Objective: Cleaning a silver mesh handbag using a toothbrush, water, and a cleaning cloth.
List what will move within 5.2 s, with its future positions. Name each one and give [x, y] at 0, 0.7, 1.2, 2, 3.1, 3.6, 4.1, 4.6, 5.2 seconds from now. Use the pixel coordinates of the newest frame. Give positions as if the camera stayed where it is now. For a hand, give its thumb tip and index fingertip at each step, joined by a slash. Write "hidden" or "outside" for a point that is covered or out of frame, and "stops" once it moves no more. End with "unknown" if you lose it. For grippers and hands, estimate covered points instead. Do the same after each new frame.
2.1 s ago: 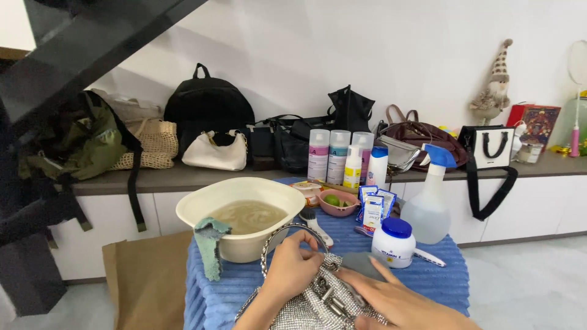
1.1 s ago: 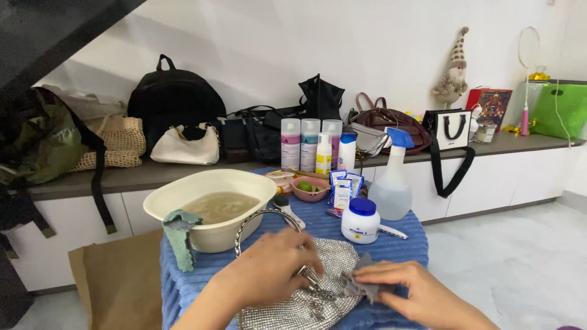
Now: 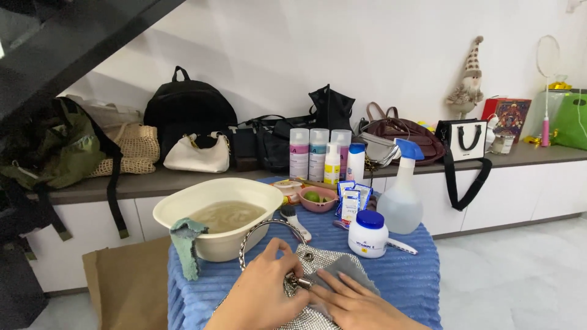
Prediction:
silver mesh handbag: [316, 291] [302, 297] [299, 297] [301, 299] [306, 299] [309, 290] [308, 298] [305, 292] [304, 290]
gray cleaning cloth: [339, 279] [331, 274] [319, 269] [313, 268] [379, 247] [372, 286] [343, 284] [282, 279] [334, 310]
left hand: [302, 295]/[296, 284] [281, 262]/[280, 252] [279, 266]/[281, 258] [280, 263]/[283, 244] [302, 270]/[284, 252] [311, 259]/[284, 255] [269, 267]/[267, 264] [263, 262]/[269, 264] [266, 277]/[265, 280]
right hand: [328, 321]/[308, 297] [321, 312]/[302, 286] [304, 314]/[289, 280] [277, 305]/[292, 289] [377, 257]/[358, 243] [376, 315]/[371, 312] [350, 315]/[331, 291] [264, 322]/[269, 271] outside/[299, 320]

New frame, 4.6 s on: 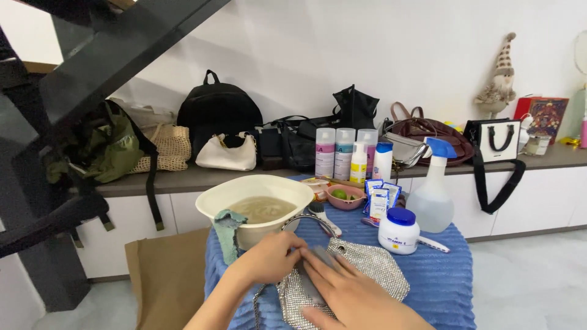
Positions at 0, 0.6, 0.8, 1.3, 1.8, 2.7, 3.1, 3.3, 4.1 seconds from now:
silver mesh handbag: [341, 284] [340, 282] [342, 283] [340, 280] [348, 280] [349, 288] [355, 286] [354, 286] [359, 280]
gray cleaning cloth: [319, 270] [368, 303] [356, 296] [372, 270] [330, 300] [380, 317] [336, 304] [375, 322] [473, 255]
left hand: [299, 254]/[305, 256] [303, 268]/[301, 272] [309, 262]/[306, 275] [324, 245]/[310, 263] [320, 256]/[302, 273] [328, 260]/[305, 275] [328, 261]/[316, 273] [331, 260]/[309, 278] [334, 322]/[343, 298]
right hand: [304, 310]/[305, 263] [348, 326]/[334, 311] [351, 320]/[332, 304] [355, 317]/[340, 296] [300, 312]/[284, 293] outside/[336, 307] outside/[302, 284] outside/[336, 317] [493, 246]/[479, 220]

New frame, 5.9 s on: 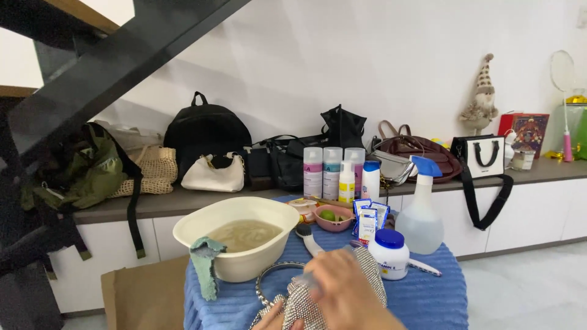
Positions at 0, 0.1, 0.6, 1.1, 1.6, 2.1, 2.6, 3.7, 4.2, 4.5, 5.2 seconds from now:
silver mesh handbag: [328, 295] [328, 298] [331, 304] [320, 308] [329, 299] [331, 298] [318, 313] [318, 311] [332, 306] [321, 311] [331, 301]
gray cleaning cloth: [326, 273] [343, 260] [361, 259] [361, 250] [294, 305] [296, 302] [355, 257] [347, 286] [342, 302] [350, 279] [320, 329]
left hand: [291, 313]/[289, 294] [303, 321]/[297, 305] [299, 317]/[293, 305] [256, 321]/[281, 291] [222, 306]/[265, 278] [235, 309]/[263, 281] outside/[284, 305] [286, 320]/outside [286, 325]/outside [285, 322]/outside [283, 323]/[290, 325]
right hand: [305, 294]/[304, 277] [336, 265]/[329, 265] [360, 249]/[352, 255] [360, 267]/[345, 249] outside/[266, 321] outside [373, 233]/[347, 242] [325, 314]/[341, 262] outside/[322, 291] [338, 281]/[336, 252] outside/[290, 315]

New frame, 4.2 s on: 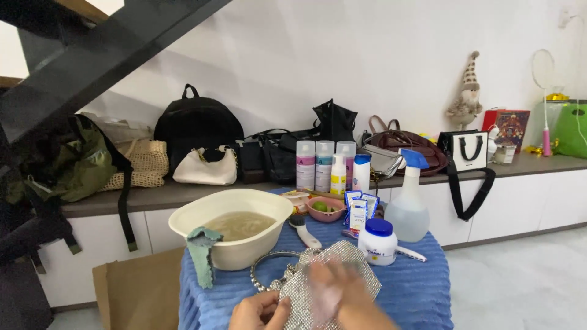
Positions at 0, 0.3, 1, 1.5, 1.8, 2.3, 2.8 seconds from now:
silver mesh handbag: [325, 288] [314, 293] [324, 282] [321, 288] [315, 291] [328, 287] [336, 279]
gray cleaning cloth: [334, 284] [342, 261] [314, 309] [324, 313] [331, 268] [319, 308] [321, 281]
left hand: [281, 308]/[285, 314] [280, 305]/[283, 313] [279, 304]/[286, 306] [281, 299]/[282, 316] [282, 299]/[284, 314] [282, 299]/[289, 313] [279, 310]/[280, 268]
right hand: [316, 314]/[315, 275] [331, 262]/[328, 237] outside/[285, 297] outside/[306, 282] [315, 297]/[318, 267] outside/[295, 284] [330, 305]/[299, 261]

